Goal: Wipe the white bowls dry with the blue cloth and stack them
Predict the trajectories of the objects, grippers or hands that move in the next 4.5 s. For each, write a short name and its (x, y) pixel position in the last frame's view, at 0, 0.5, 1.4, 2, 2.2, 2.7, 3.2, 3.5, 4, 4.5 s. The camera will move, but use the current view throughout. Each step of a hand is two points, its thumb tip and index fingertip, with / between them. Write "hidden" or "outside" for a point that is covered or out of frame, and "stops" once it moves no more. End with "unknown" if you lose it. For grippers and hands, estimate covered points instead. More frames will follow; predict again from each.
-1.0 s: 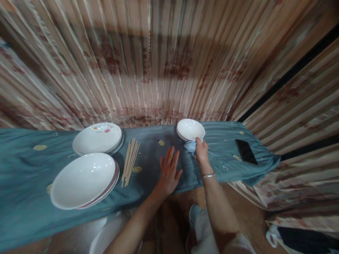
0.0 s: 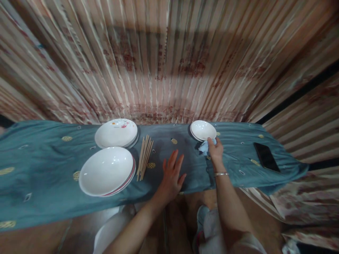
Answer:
light blue cloth: (204, 147) (182, 161) (137, 195) (141, 194) (166, 186) (197, 173) (181, 156) (183, 162) (183, 161) (179, 157)
white bowl: (106, 171) (106, 171) (107, 172) (108, 168) (128, 162) (174, 161) (180, 163) stops
left hand: (183, 173)/(183, 157) (171, 175)/(172, 158) unknown
right hand: (209, 138)/(213, 137) (182, 149)/(179, 147) (129, 182)/(130, 159) (132, 179)/(137, 152) (155, 170)/(154, 144) (192, 159)/(190, 150) (185, 163)/(184, 150) (186, 164)/(183, 157) (191, 169)/(185, 164) (185, 160)/(181, 153)

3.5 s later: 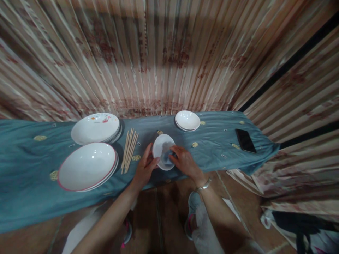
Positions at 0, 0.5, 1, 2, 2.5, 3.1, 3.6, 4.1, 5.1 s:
light blue cloth: (167, 152) (169, 152) (163, 147) (158, 158) (162, 137) (167, 147) (160, 153) (162, 147) (159, 152)
left hand: (160, 156)/(152, 144) (157, 153)/(152, 143) (157, 152)/(153, 143) (153, 149)/(152, 142) (157, 152)/(155, 142) stops
right hand: (170, 154)/(167, 148) (176, 158)/(170, 154) (168, 150)/(165, 144) (160, 159)/(151, 157) (162, 149)/(160, 136) (172, 154)/(166, 152) (162, 159)/(153, 154) (166, 154)/(161, 148) (160, 158)/(155, 145)

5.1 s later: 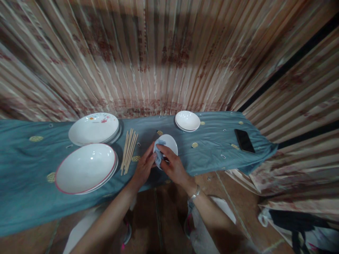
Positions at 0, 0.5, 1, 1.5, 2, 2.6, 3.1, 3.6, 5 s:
light blue cloth: (159, 153) (163, 140) (166, 144) (170, 142) (169, 151) (163, 164) (162, 151) (168, 170) (168, 140)
right hand: (160, 159)/(155, 146) (166, 146)/(160, 134) (171, 144)/(167, 133) (175, 147)/(169, 138) (171, 157)/(165, 152) (164, 163)/(154, 154) (165, 158)/(158, 147) (166, 166)/(157, 162) (173, 149)/(168, 138)

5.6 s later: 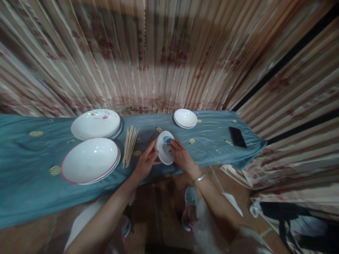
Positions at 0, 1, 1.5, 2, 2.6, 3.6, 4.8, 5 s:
light blue cloth: (167, 143) (162, 161) (165, 156) (168, 163) (171, 163) (169, 138) (171, 141) (170, 145)
left hand: (160, 150)/(156, 139) (155, 146)/(158, 142) (156, 147)/(160, 142) (156, 147)/(160, 142) (162, 151)/(159, 141) (166, 154)/(159, 140) stops
right hand: (173, 152)/(165, 147) (162, 153)/(158, 150) (163, 149)/(159, 147) (165, 157)/(162, 152) (167, 158)/(162, 160) (170, 142)/(168, 134) (175, 152)/(168, 144) (175, 155)/(168, 151)

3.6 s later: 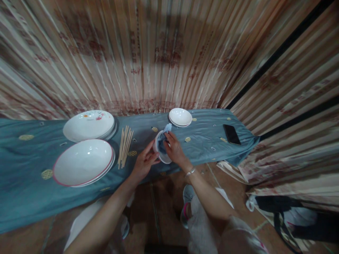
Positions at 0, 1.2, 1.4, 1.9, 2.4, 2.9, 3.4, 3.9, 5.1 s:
light blue cloth: (164, 138) (167, 140) (165, 144) (171, 166) (164, 157) (162, 140) (162, 145) (163, 155) (163, 154)
right hand: (165, 142)/(163, 133) (170, 151)/(163, 143) (171, 154)/(164, 150) (169, 159)/(160, 159) (163, 150)/(157, 143) (161, 152)/(158, 136) (165, 156)/(158, 149) (164, 158)/(154, 150) (163, 155)/(157, 146)

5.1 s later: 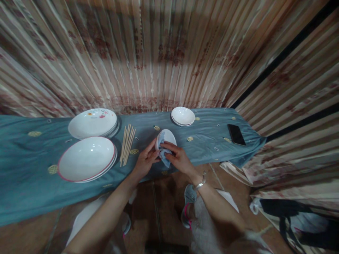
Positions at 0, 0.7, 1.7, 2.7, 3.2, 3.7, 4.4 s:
light blue cloth: (164, 152) (167, 134) (169, 159) (162, 141) (169, 132) (167, 137) (163, 153)
right hand: (165, 154)/(158, 145) (170, 143)/(165, 132) (172, 161)/(164, 158) (160, 140)/(160, 137) (169, 135)/(167, 129) (170, 149)/(163, 141) (169, 159)/(160, 157)

